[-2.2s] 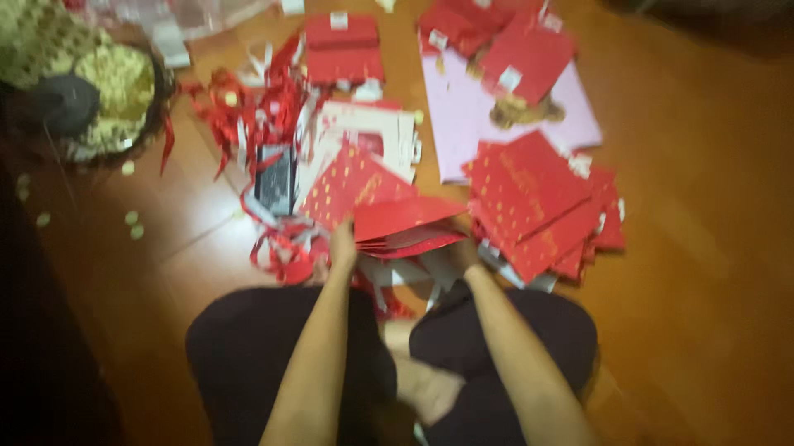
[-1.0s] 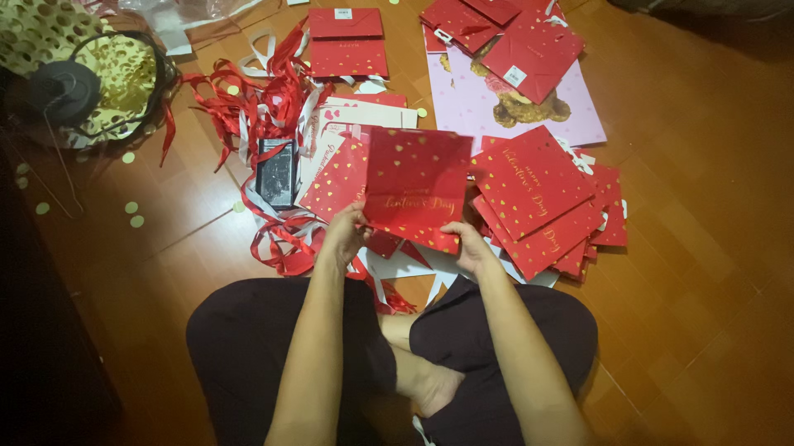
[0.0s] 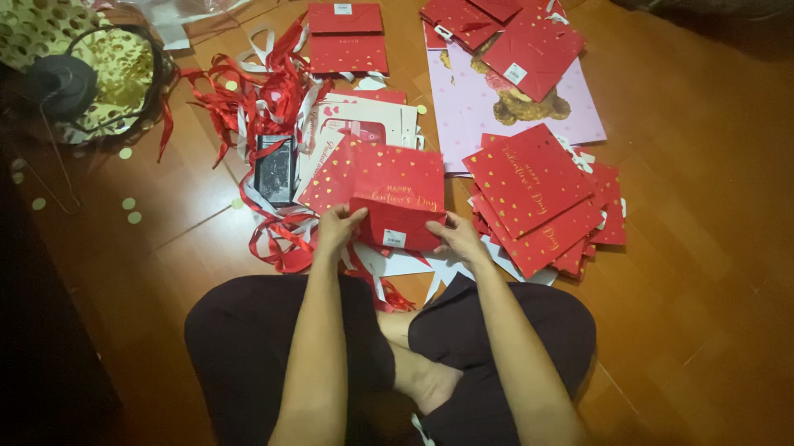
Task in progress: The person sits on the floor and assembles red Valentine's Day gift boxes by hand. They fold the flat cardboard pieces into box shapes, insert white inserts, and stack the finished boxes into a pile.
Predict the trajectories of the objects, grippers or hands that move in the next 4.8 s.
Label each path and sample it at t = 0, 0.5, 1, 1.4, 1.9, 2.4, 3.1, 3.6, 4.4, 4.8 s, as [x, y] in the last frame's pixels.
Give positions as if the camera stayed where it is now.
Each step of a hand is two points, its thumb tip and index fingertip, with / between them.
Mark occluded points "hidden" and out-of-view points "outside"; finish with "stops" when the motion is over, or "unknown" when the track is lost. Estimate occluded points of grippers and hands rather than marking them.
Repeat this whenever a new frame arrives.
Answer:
red Valentine's gift bag: [398, 196] [415, 177] [409, 173] [400, 169] [385, 173] [399, 179] [413, 190] [528, 188] stops
red Valentine's gift bag: [334, 182] [334, 182] [334, 182] [334, 182] [334, 182] [334, 182] [334, 182] [334, 182] [345, 193] [344, 198]
left hand: [365, 212]/[359, 218] [366, 200]/[356, 200] [412, 231]/[412, 210] [410, 229]/[416, 203] [413, 234]/[421, 211] [417, 238]/[422, 209] [406, 224]/[387, 186] [402, 244]/[384, 206] [398, 235]/[385, 218] [387, 223]/[388, 220]
right hand: [430, 225]/[431, 221] [415, 236]/[427, 213] [414, 234]/[438, 214] [419, 230]/[423, 219] [422, 233]/[426, 221] [418, 235]/[420, 225] [456, 218]/[454, 211] [569, 218]/[599, 206] [424, 235]/[418, 230] [416, 240]/[422, 219]

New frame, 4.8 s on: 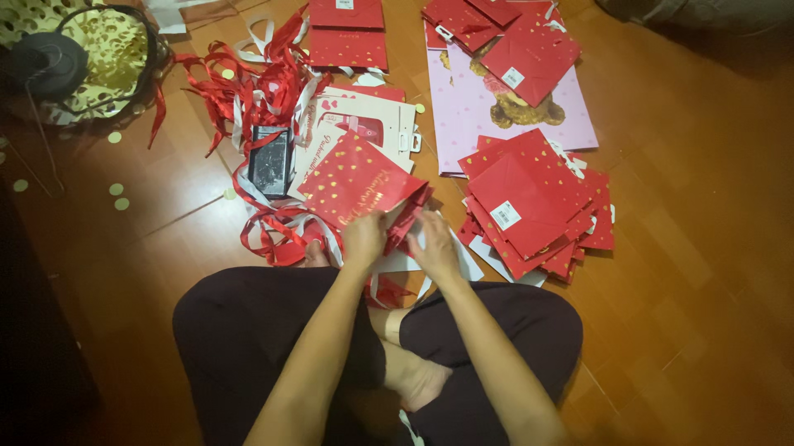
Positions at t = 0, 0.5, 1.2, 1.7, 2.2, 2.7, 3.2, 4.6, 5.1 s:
red Valentine's gift bag: [365, 190] [409, 239] [326, 232] [369, 220] [357, 199] [375, 214] [373, 205] [373, 202] [349, 214]
grey-white cardboard insert: hidden hidden hidden hidden hidden hidden hidden [464, 236] [416, 200]
grey-white cardboard insert: hidden hidden hidden hidden hidden hidden hidden [467, 236] [419, 200]
left hand: [383, 220]/[384, 218] [432, 294]/[440, 272] [464, 306]/[472, 283] [390, 269]/[396, 239] [352, 208]/[356, 187] [371, 226]/[381, 203] [369, 225]/[359, 183] [336, 225]/[346, 177] [396, 230]/[396, 195]
right hand: [412, 238]/[418, 218] [420, 231]/[419, 219] [398, 226]/[384, 223] [389, 246]/[373, 252] [463, 220]/[449, 230] [419, 270]/[437, 231] [424, 264]/[443, 216] [474, 240]/[483, 186] [400, 252]/[439, 162]

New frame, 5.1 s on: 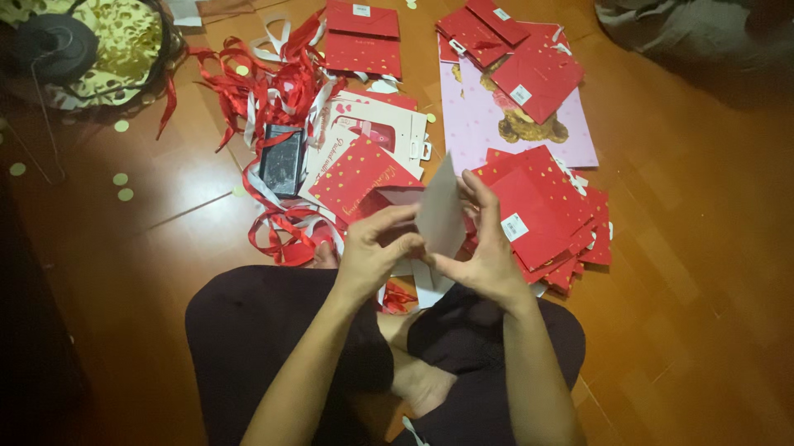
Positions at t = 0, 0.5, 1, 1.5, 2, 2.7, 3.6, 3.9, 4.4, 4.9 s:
red Valentine's gift bag: [395, 211] [395, 211] [395, 211] [395, 211] [412, 219] [428, 227] [419, 255] [421, 244] [409, 240] [402, 252]
grey-white cardboard insert: [443, 211] [434, 219] [440, 246] [442, 256] [463, 264] [513, 204] [409, 257] hidden hidden hidden
grey-white cardboard insert: [440, 211] [433, 218] [430, 245] [429, 254] [407, 255] [422, 287] stops
left hand: [423, 238]/[423, 204] [427, 244]/[410, 189] [443, 285]/[425, 184] [445, 288]/[419, 184] [403, 249]/[399, 179] [407, 218]/[405, 202] [365, 271]/[373, 213] [372, 281]/[380, 222] [439, 297]/[419, 262] [398, 306]/[391, 299]
right hand: [424, 260]/[468, 175] [426, 271]/[462, 181] [435, 291]/[467, 196] [441, 301]/[465, 202] [480, 279]/[467, 199] [542, 188]/[517, 171] [443, 255]/[443, 261] [393, 232]/[394, 221] [393, 226]/[391, 223] [391, 236]/[390, 218]

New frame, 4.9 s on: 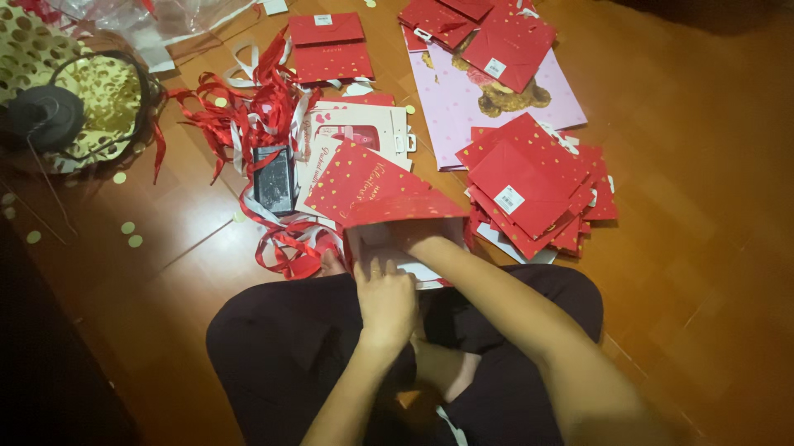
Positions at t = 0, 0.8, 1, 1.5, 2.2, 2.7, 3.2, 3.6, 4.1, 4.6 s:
red Valentine's gift bag: [406, 235] [392, 232] [400, 231] [409, 206] [414, 224] [414, 215] [450, 160] [531, 166] stops
red Valentine's gift bag: [362, 185] [362, 185] [362, 185] [362, 185] [362, 185] [362, 185] [362, 185] [362, 185] [367, 180] [397, 176]
left hand: [409, 287]/[402, 282] [401, 292]/[396, 285] [404, 286]/[405, 277] [378, 240]/[338, 189] [380, 226]/[375, 206] [377, 222]/[379, 209] [376, 201]/[364, 191] [398, 234]/[380, 206] [394, 222]/[386, 223] [404, 209]/[403, 207]
right hand: [394, 223]/[390, 206] [376, 230]/[377, 210] [371, 227]/[368, 207] [469, 222]/[492, 165] [436, 217]/[432, 200] [443, 210]/[436, 206] [487, 189]/[506, 168] [555, 185]/[590, 164] [432, 220]/[426, 216] [425, 224]/[419, 217]

